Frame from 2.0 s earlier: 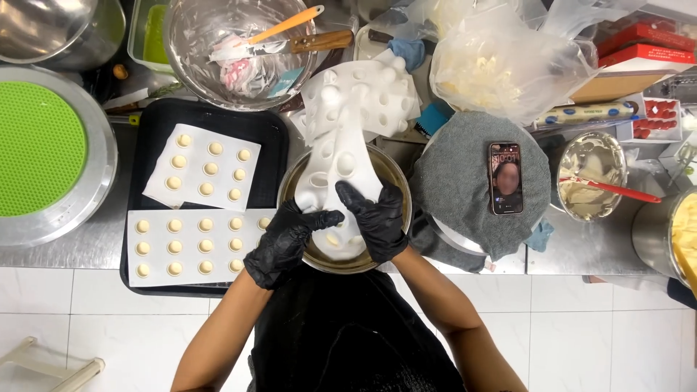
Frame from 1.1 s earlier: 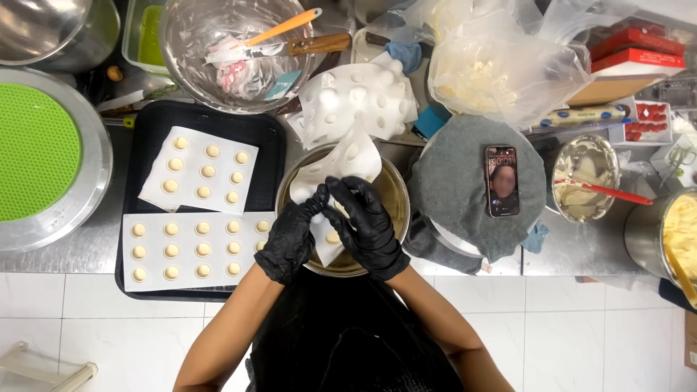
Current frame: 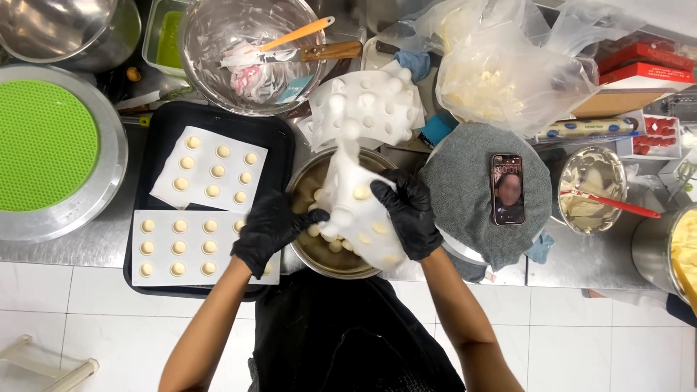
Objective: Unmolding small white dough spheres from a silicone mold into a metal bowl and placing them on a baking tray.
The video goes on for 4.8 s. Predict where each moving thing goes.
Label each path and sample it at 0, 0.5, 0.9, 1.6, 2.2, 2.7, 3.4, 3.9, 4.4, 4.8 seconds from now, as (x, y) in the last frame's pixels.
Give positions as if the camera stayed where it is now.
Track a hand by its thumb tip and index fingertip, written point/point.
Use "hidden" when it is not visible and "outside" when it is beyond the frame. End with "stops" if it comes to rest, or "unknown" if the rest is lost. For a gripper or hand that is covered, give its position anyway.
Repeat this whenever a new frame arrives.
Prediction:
white silicone sphere mold: (357, 207) (356, 264) (354, 249) (321, 194) (320, 194) (347, 182) (354, 184) (335, 188) (332, 179) (350, 196)
left hand: (325, 220)/(308, 221) (371, 255)/(370, 218) (352, 220)/(352, 213) (318, 179)/(329, 186) (282, 184)/(288, 174) (323, 202)/(322, 184) (344, 220)/(347, 199) (338, 199)/(343, 196) (296, 166)/(316, 175) (319, 181)/(330, 189)
right hand: (379, 189)/(378, 178) (360, 190)/(356, 186) (361, 168)/(356, 155) (329, 210)/(328, 183) (385, 211)/(389, 185) (365, 185)/(366, 157) (376, 166)/(379, 151) (353, 194)/(374, 142) (384, 234)/(368, 219) (391, 179)/(382, 171)

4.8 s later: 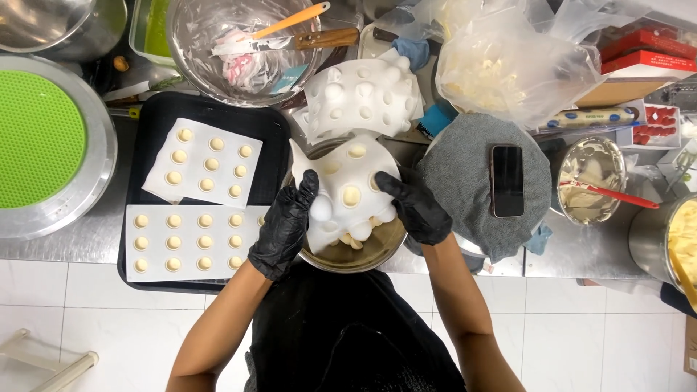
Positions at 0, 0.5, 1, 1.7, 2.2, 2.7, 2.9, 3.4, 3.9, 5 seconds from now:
white silicone sphere mold: (346, 191) (353, 185) (344, 194) (312, 164) (348, 199) (345, 267) (352, 270) (356, 231) (348, 197) (339, 200)
left hand: (314, 176)/(325, 183) (350, 204)/(359, 189) (347, 223)/(353, 221) (286, 166)/(307, 155) (288, 163)/(272, 139) (368, 238)/(368, 226) (368, 244)/(369, 234) (349, 210)/(352, 203) (322, 182)/(338, 187) (308, 187)/(333, 184)
right hand: (389, 173)/(379, 165) (363, 188)/(369, 162) (373, 180)/(373, 164) (390, 209)/(381, 196) (374, 183)/(375, 172) (366, 185)/(352, 168) (362, 189)/(353, 173) (357, 180)/(346, 157) (372, 216)/(378, 197) (397, 184)/(385, 173)

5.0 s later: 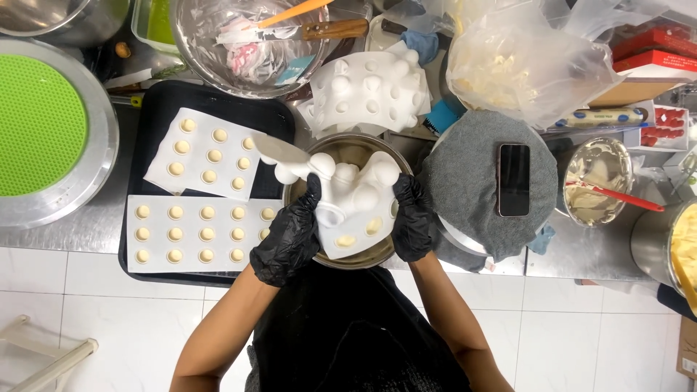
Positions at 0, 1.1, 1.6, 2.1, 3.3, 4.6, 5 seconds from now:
white silicone sphere mold: (343, 196) (355, 206) (373, 197) (373, 207) (358, 192) (361, 187) (350, 192)
left hand: (312, 182)/(338, 179) (313, 184)/(343, 184) (363, 225)/(371, 212) (350, 224)/(354, 208) (346, 224)/(355, 201) (376, 211)/(377, 207) (367, 228)/(369, 225)
right hand: (403, 182)/(391, 170) (409, 166)/(394, 159) (434, 172)/(417, 163) (411, 175)/(416, 176) (394, 148)/(405, 162) (408, 148)/(415, 173) (399, 147)/(410, 172)

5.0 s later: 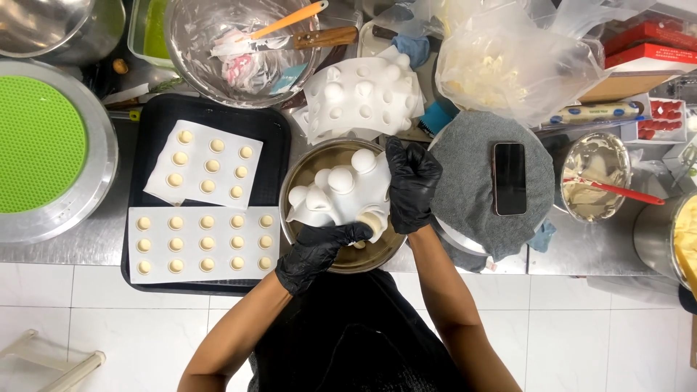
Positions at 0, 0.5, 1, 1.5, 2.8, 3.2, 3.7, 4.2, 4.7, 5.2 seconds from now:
white silicone sphere mold: (343, 194) (338, 178) (327, 170) (339, 172) (330, 177) (329, 177) (335, 177) (397, 55) (334, 68) (329, 67)
left hand: (360, 230)/(363, 226) (351, 210)/(354, 186) (341, 190)/(348, 184) (361, 182)/(366, 178) (348, 208)/(358, 210) (357, 197)/(356, 189) (342, 214)/(341, 189) (227, 196)/(229, 177) (180, 212)/(173, 210) (182, 184)/(182, 188)
right hand: (390, 147)/(402, 171) (380, 135)/(390, 156) (372, 167)/(367, 162) (384, 168)/(383, 168) (376, 162)/(374, 145) (376, 153)/(372, 148) (376, 146)/(364, 137) (436, 79)/(420, 82) (349, 160)/(340, 138) (335, 94)/(338, 57)

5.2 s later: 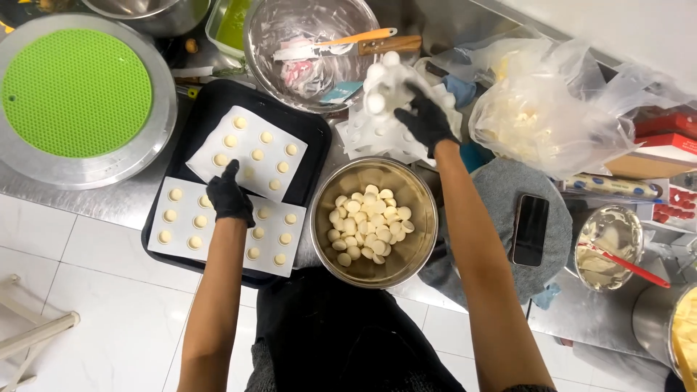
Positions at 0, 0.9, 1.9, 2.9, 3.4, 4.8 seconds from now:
white silicone sphere mold: (397, 89) (408, 95) (452, 89) stops
white silicone sphere mold with cut edge: (251, 152) (253, 146) (377, 190) (364, 183) (359, 177) (380, 194)
left hand: (233, 162)/(229, 166) (237, 159)/(238, 148) (363, 209)/(367, 187) (380, 205)/(379, 200) (366, 214)/(374, 210) (387, 219)/(385, 202)
right hand: (396, 114)/(407, 83) (393, 120)/(399, 105) (402, 191)/(401, 169) (391, 216)/(409, 180) (383, 210)/(388, 190) (414, 198)/(417, 181)

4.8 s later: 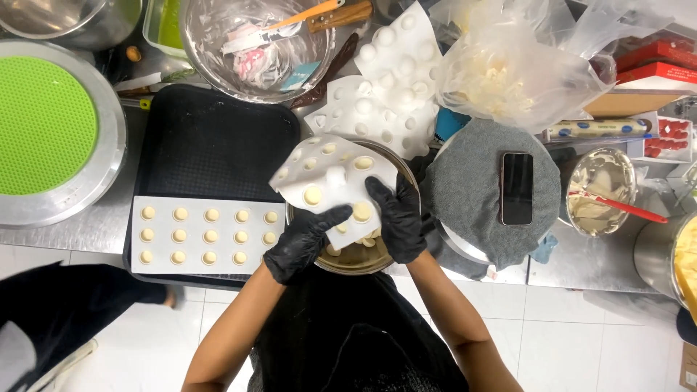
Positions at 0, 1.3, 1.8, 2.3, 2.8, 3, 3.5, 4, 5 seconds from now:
white silicone sphere mold with cut edge: (335, 185) (337, 176) (334, 170) (327, 173) (324, 174) (330, 174) (328, 176) (337, 175) (338, 171)
small white dough sphere: (362, 211) hidden (366, 203) (361, 196) (374, 217) hidden hidden hidden hidden
left hand: (346, 211)/(344, 191) (351, 201)/(353, 191) (348, 197)/(356, 196) (346, 200)/(350, 191) (337, 190)/(335, 170) (337, 194)/(333, 172) (320, 216)/(320, 197) (341, 213)/(342, 191) (341, 204)/(333, 184)
right hand: (371, 184)/(372, 164) (343, 231)/(359, 186) (358, 209)/(360, 185) (349, 203)/(351, 181) (373, 225)/(368, 208) (401, 212)/(391, 188) (364, 187)/(357, 159) (390, 179)/(375, 152) (382, 183)/(374, 160)

